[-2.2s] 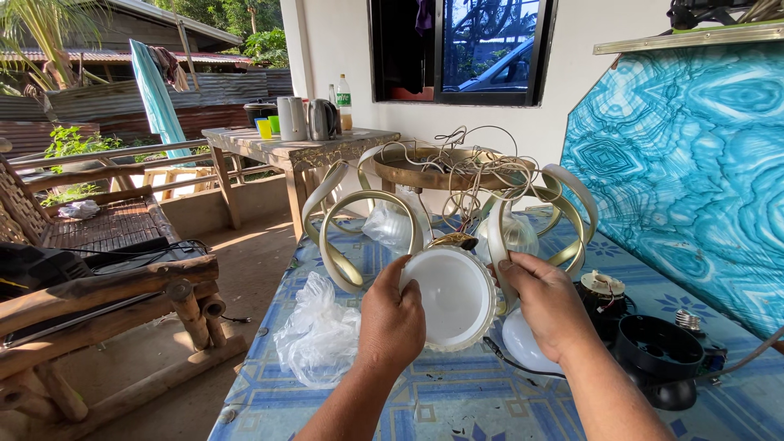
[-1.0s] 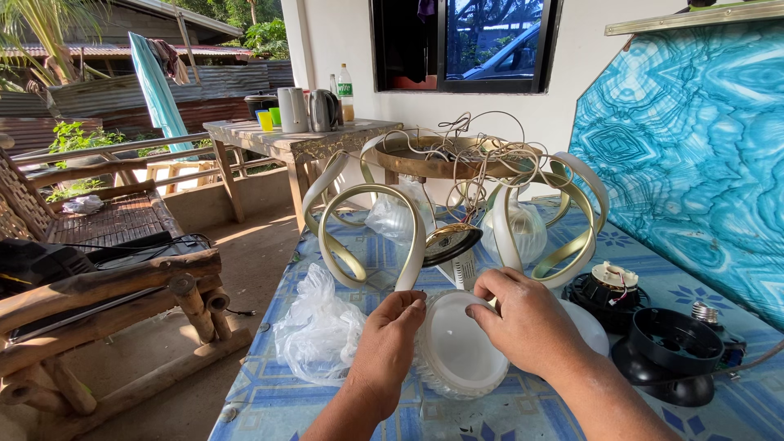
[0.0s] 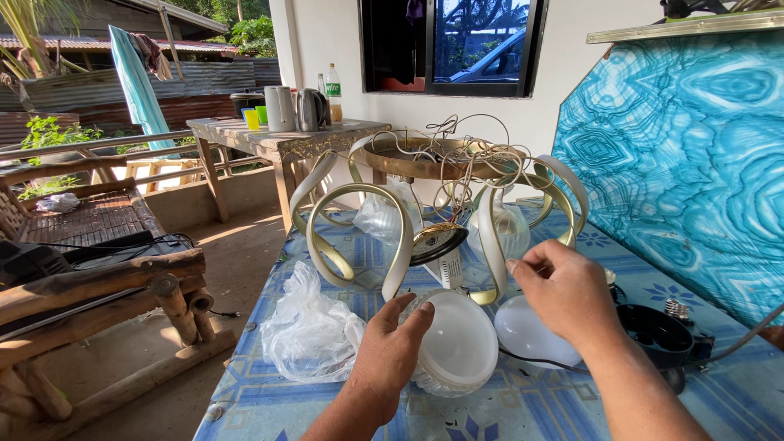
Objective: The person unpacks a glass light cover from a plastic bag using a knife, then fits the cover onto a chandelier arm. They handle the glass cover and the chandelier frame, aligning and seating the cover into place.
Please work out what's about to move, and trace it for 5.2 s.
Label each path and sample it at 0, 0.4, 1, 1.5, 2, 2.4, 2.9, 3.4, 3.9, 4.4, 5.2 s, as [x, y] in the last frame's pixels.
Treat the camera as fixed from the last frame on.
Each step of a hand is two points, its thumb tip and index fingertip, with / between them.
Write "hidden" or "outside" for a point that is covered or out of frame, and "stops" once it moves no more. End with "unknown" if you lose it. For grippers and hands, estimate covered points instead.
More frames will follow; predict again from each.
ribbed clear glass cover: [450, 348] [470, 335] [513, 348] [507, 344] [498, 346] [486, 357] [429, 320] [426, 317] [456, 333] [459, 334] [464, 341]
white plastic diffuser cup: [454, 338] [474, 320] [516, 334] [509, 330] [500, 333] [490, 344] [431, 307] [430, 304] [461, 325] [465, 324] [469, 329]
black lamp housing with screw base: [655, 339] [627, 353] [677, 350] [701, 340] stops
black round base with white socket: [611, 287] [611, 287] [611, 287] [585, 289] [593, 276] [607, 271] stops
left hand: [428, 308]/[414, 301] [436, 287]/[433, 289] [479, 294]/[472, 305] [472, 288]/[470, 300] [461, 293]/[460, 307] [457, 303]/[451, 308] [395, 279]/[390, 284] [395, 277]/[386, 282] [433, 289]/[420, 285] [433, 290]/[423, 291] [440, 290]/[430, 296]
right hand: [514, 267]/[525, 270] [588, 350]/[598, 301] [630, 344]/[650, 293] [567, 319]/[573, 259] [576, 290]/[590, 243] [463, 257]/[470, 256] [442, 238]/[433, 233] [432, 226]/[425, 225] [471, 304]/[484, 293] [533, 319]/[550, 311] [557, 291]/[564, 274]

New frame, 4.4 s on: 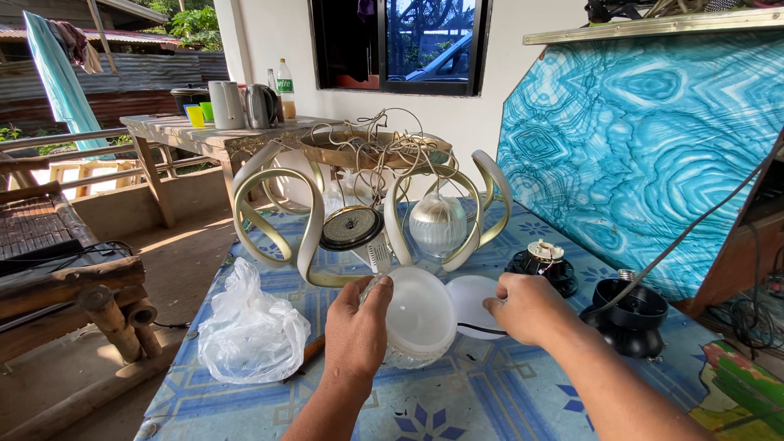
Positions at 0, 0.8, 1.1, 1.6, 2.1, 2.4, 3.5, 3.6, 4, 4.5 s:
ribbed clear glass cover: [413, 322] [417, 328] [417, 325] [414, 325] [408, 327] [400, 309] [430, 340] [429, 340] [433, 346] [428, 332]
white plastic diffuser cup: [418, 312] [417, 309] [417, 308] [416, 314] [434, 304] [480, 256] [450, 269] [450, 269] [457, 269] [508, 255]
left hand: [385, 281]/[378, 283] [392, 280]/[385, 288] [391, 278]/[385, 284] [399, 281]/[380, 283] [383, 279]/[380, 282] [366, 274]/[369, 272] [393, 285]/[413, 274] [390, 287]/[410, 271] [397, 290]/[421, 269] [387, 283]/[409, 275]
right hand: [484, 304]/[500, 296] [508, 278]/[515, 262] [488, 262]/[493, 263] [432, 291]/[447, 293] [457, 281]/[460, 288] [512, 250]/[489, 250] [487, 268]/[470, 247] [503, 251]/[475, 256] [495, 251]/[455, 261] [521, 246]/[525, 230]

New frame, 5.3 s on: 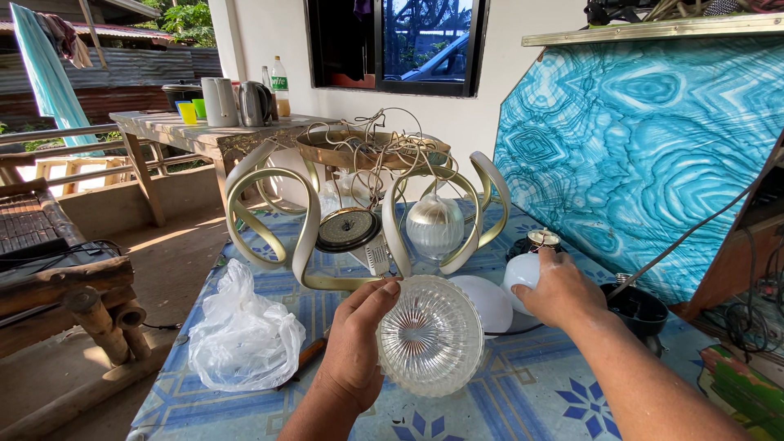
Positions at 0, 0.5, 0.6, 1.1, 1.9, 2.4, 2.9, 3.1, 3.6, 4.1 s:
ribbed clear glass cover: [430, 334] [415, 313] [416, 308] [484, 289] [563, 335] [551, 350] [536, 317] [533, 316] [550, 321] [550, 321]
black power cable: [533, 328] [533, 328] [533, 328] [533, 328] [506, 341] [573, 252] [560, 260] [555, 270] [513, 312] [552, 302]
left hand: [390, 286]/[402, 284] [366, 276]/[396, 277] [361, 275]/[398, 269] [432, 299]/[440, 294] [470, 359]/[468, 333] [453, 313]/[447, 311] [458, 305]/[447, 308] [446, 305]/[427, 297] [408, 251]/[395, 245] [370, 257]/[360, 240]
right hand: [517, 290]/[546, 253] [462, 360]/[445, 278] [451, 354]/[434, 281] [522, 280]/[488, 257] [534, 360]/[550, 275] [532, 383]/[535, 291] [526, 346]/[537, 273] [520, 346]/[536, 275] [506, 291]/[535, 296] [455, 259]/[480, 233]

